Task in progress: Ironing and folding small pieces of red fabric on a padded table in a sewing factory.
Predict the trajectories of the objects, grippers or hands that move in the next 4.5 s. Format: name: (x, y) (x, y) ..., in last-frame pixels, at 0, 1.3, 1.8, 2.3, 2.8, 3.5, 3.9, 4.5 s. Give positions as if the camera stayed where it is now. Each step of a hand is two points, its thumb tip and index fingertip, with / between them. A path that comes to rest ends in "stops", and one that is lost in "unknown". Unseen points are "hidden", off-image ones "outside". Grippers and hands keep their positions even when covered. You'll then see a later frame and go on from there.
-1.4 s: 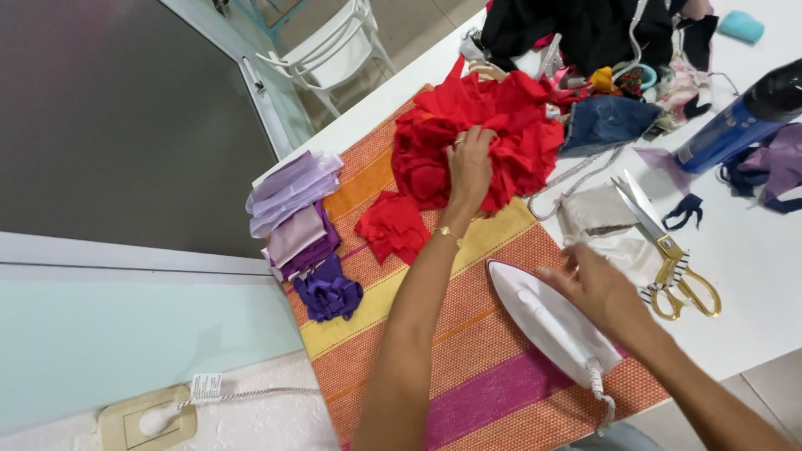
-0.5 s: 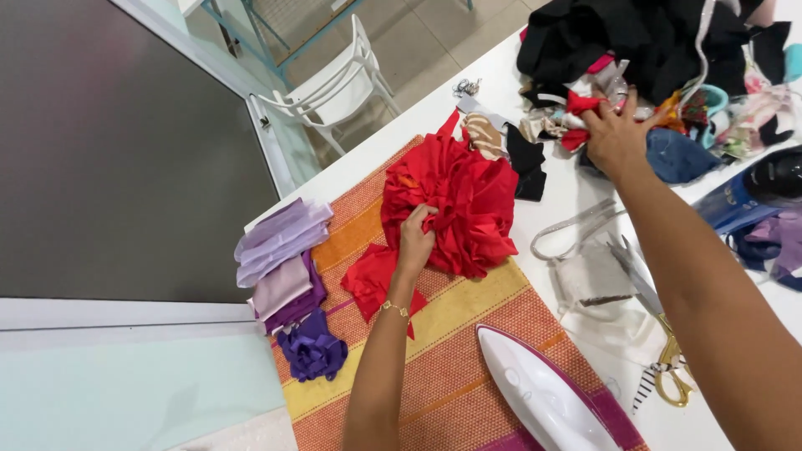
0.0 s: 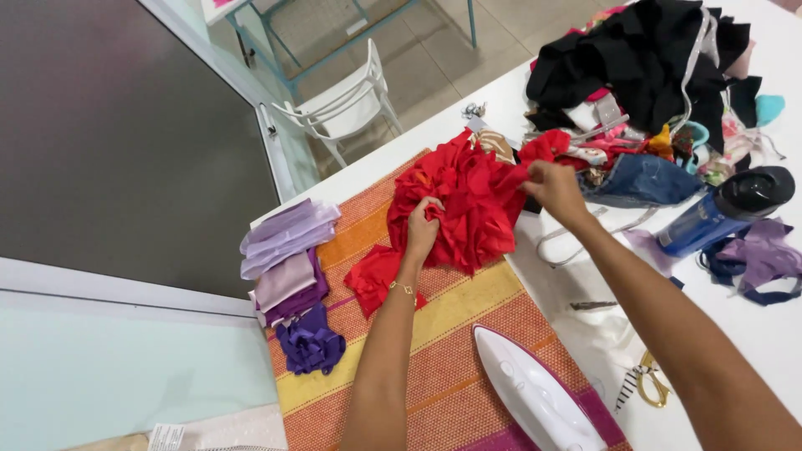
long red fabric piece: (526, 169) (505, 69) (479, 102) (443, 133) (258, 241) outside outside outside
pile of red fabric scraps: (456, 203) (454, 234) stops
left hand: (434, 221)/(442, 209) outside (366, 39)/(391, 37) outside outside outside outside outside
right hand: (521, 184)/(529, 181) outside outside outside (311, 279)/(303, 247) (387, 385)/(362, 390) outside outside

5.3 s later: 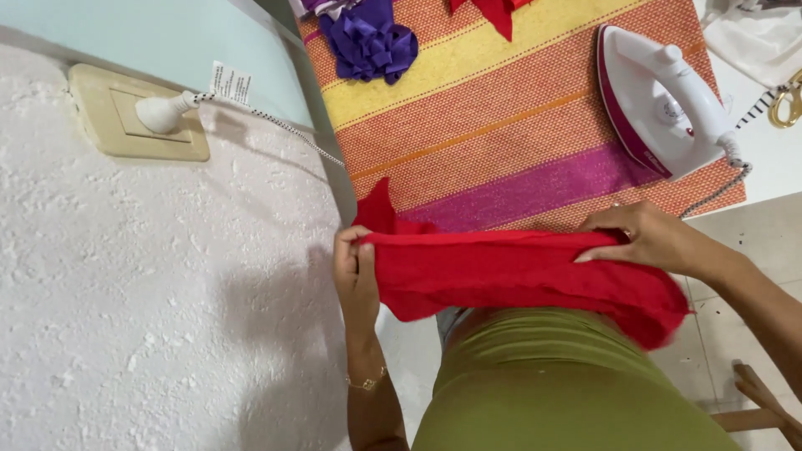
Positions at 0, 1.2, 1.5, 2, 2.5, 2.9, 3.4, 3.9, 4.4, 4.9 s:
white and magenta iron: (660, 103) (659, 119) (565, 115) (465, 144) (479, 163) (563, 128) (601, 132) (546, 123) (460, 122) (488, 113)
long red fabric piece: (508, 272) (466, 177) (464, 182) (462, 190) (451, 190) (477, 182) (486, 173) (474, 175) stops
left hand: (366, 241)/(374, 239) (548, 208)/(561, 195) (506, 213)/(488, 209) (466, 224)/(452, 218) (451, 220)/(438, 210) (459, 153)/(456, 131) (472, 149)/(454, 118) (426, 164)/(412, 140) (408, 196)/(384, 178) (411, 196)/(390, 177)
right hand: (584, 267)/(570, 244) (651, 131)/(671, 116) (554, 125)/(577, 105) (461, 153)/(484, 130) (479, 175)/(503, 153) (561, 127)/(589, 117) (608, 146)/(639, 139) (550, 143)/(572, 130) (446, 141)/(468, 124) (482, 128)/(511, 112)

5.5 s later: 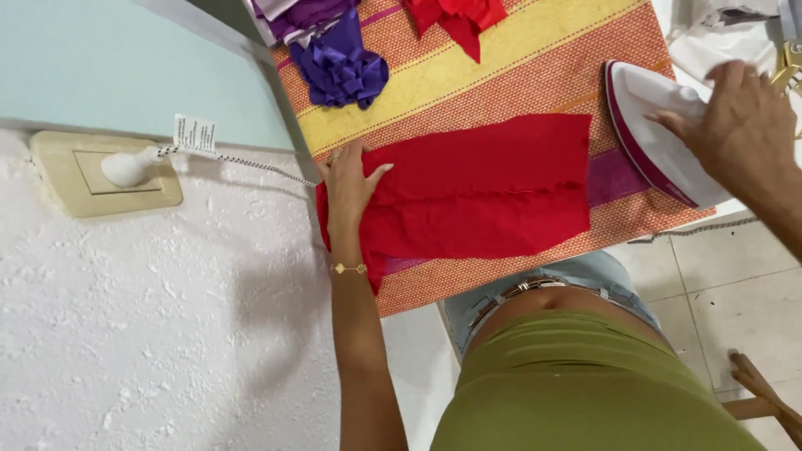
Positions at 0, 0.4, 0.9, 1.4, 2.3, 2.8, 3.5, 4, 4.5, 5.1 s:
white and magenta iron: (670, 132) (691, 137) (691, 137) (691, 137) (617, 164) (471, 255) (398, 273) (433, 303) (456, 237) (653, 125)
long red fabric piece: (464, 192) (466, 196) (500, 216) (469, 171) (456, 184) (434, 180) (446, 188) (462, 167) stops
left hand: (391, 166)/(370, 154) (366, 185)/(352, 198) (364, 249)/(372, 251) (343, 192)/(342, 186) (472, 284)/(462, 264) (380, 258)/(388, 264) (379, 267)/(361, 274) (396, 235)/(376, 225) (432, 184)/(401, 169) (473, 185)/(449, 169)
right hand: (652, 116)/(716, 81) (561, 141)/(564, 130) (668, 110)/(654, 101) (560, 40)/(562, 41) (618, 156)/(627, 131) (495, 203)/(501, 170) (427, 199)/(447, 168) (480, 229)/(506, 198) (494, 191)/(527, 177) (665, 79)/(725, 54)

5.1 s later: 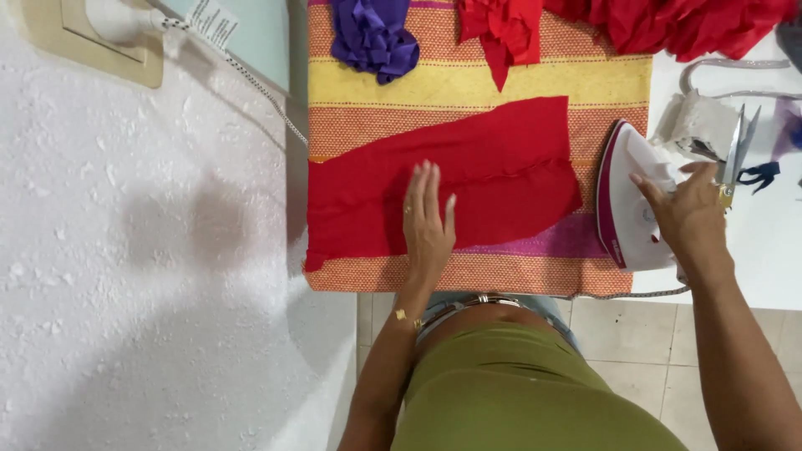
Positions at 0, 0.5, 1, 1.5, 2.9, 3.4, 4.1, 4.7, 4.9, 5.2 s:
white and magenta iron: (642, 198) (609, 227) (609, 227) (609, 227) (463, 302) (427, 271) (421, 204) (372, 196) stops
long red fabric piece: (451, 182) (441, 190) (527, 185) (451, 197) (463, 194) (462, 194) (451, 226) (444, 225) stops
left hand: (454, 197)/(440, 173) (537, 209)/(553, 204) (729, 195)/(724, 168) (558, 241)/(545, 221) (352, 249)/(333, 244) (406, 171)/(386, 147) (369, 145)/(373, 140) (279, 238)/(269, 223) (279, 248)/(268, 236) (283, 250)/(316, 256)
right hand: (635, 170)/(682, 170) (552, 121)/(558, 110) unknown

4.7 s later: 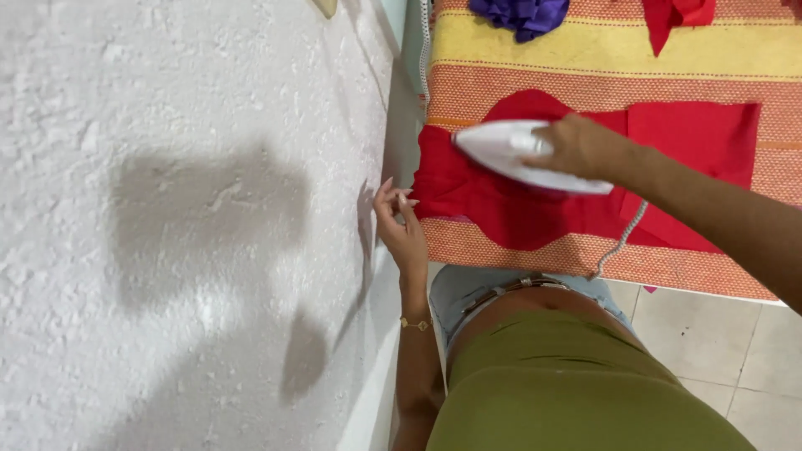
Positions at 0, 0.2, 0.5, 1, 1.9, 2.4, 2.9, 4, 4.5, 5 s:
white and magenta iron: (529, 154) (526, 150) (532, 147) (575, 143) outside outside outside outside (801, 243) (742, 238)
long red fabric piece: (570, 200) (569, 204) (569, 204) (567, 194) (632, 174) (578, 158) (658, 147) (673, 161) (677, 150) (658, 161)
left hand: (398, 198)/(388, 182) (393, 209)/(382, 196) (408, 209)/(426, 222) (408, 166)/(427, 169) (431, 190)/(412, 146) (412, 193)/(409, 153) (454, 201)/(454, 193) (499, 210)/(500, 207) (578, 224)/(587, 223) (596, 243)/(599, 234)
right hand: (519, 171)/(534, 152) (517, 164)/(533, 147) (521, 156)/(541, 144) (549, 146)/(574, 152) (750, 166)/(798, 167) (784, 101)/(772, 101) outside (648, 214)/(636, 206) outside (745, 257)/(755, 226)

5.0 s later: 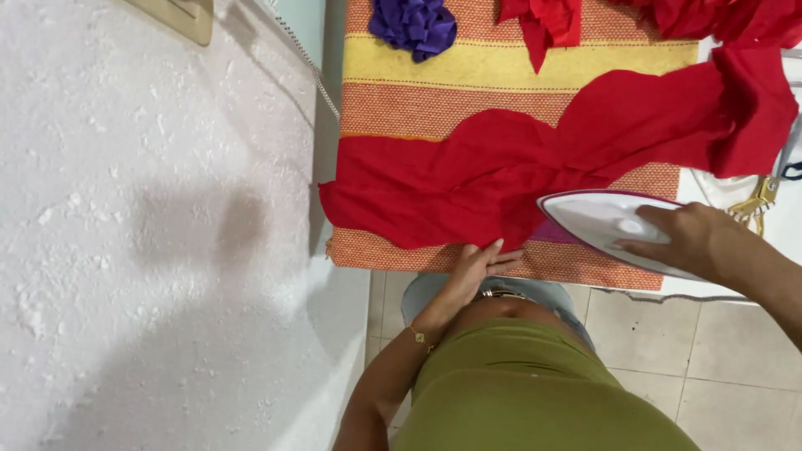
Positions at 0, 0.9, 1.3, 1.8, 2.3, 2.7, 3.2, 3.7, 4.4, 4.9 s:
white and magenta iron: (627, 231) (493, 202) (471, 228) (422, 230) (514, 195) (519, 206) (520, 190) (513, 207) (473, 135) (410, 158)
long red fabric piece: (551, 163) (524, 158) (497, 164) (474, 167) (499, 148) (534, 152) (553, 148) (543, 150) (525, 180) (511, 147)
left hand: (502, 240)/(510, 232) (339, 208)/(338, 203) (310, 200)/(307, 192) (299, 201)/(296, 200) (344, 204)/(337, 191) (407, 151)/(397, 125) (487, 126)/(486, 101) (475, 107)/(467, 104) (331, 152)/(319, 137) (329, 176)/(330, 179)
right hand: (629, 248)/(638, 219) (490, 217)/(500, 192) (458, 245)/(473, 225) (401, 244)/(422, 229) (508, 200)/(530, 181) (516, 220)/(527, 207) (510, 206)/(529, 186) (500, 226)/(514, 210) (466, 150)/(485, 131) (393, 170)/(418, 150)

